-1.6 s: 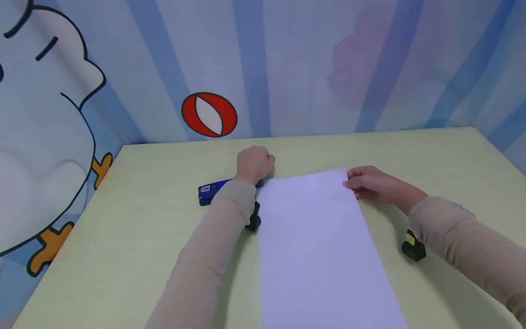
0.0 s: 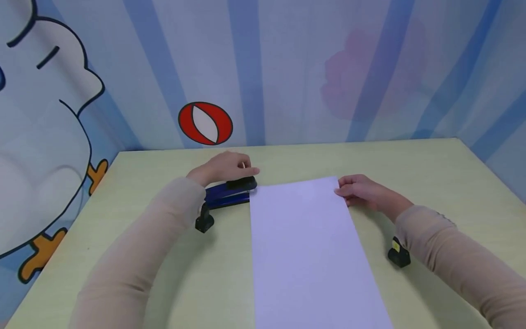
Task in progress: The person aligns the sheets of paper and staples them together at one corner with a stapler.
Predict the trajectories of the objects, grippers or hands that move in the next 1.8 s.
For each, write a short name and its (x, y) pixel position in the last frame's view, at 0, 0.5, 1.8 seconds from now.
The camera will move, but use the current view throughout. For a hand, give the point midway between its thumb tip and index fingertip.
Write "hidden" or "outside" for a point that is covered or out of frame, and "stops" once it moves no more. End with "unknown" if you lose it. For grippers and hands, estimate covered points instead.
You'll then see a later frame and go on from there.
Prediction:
blue stapler: (228, 193) (225, 197) (200, 206)
left hand: (254, 173) (247, 185) (207, 181)

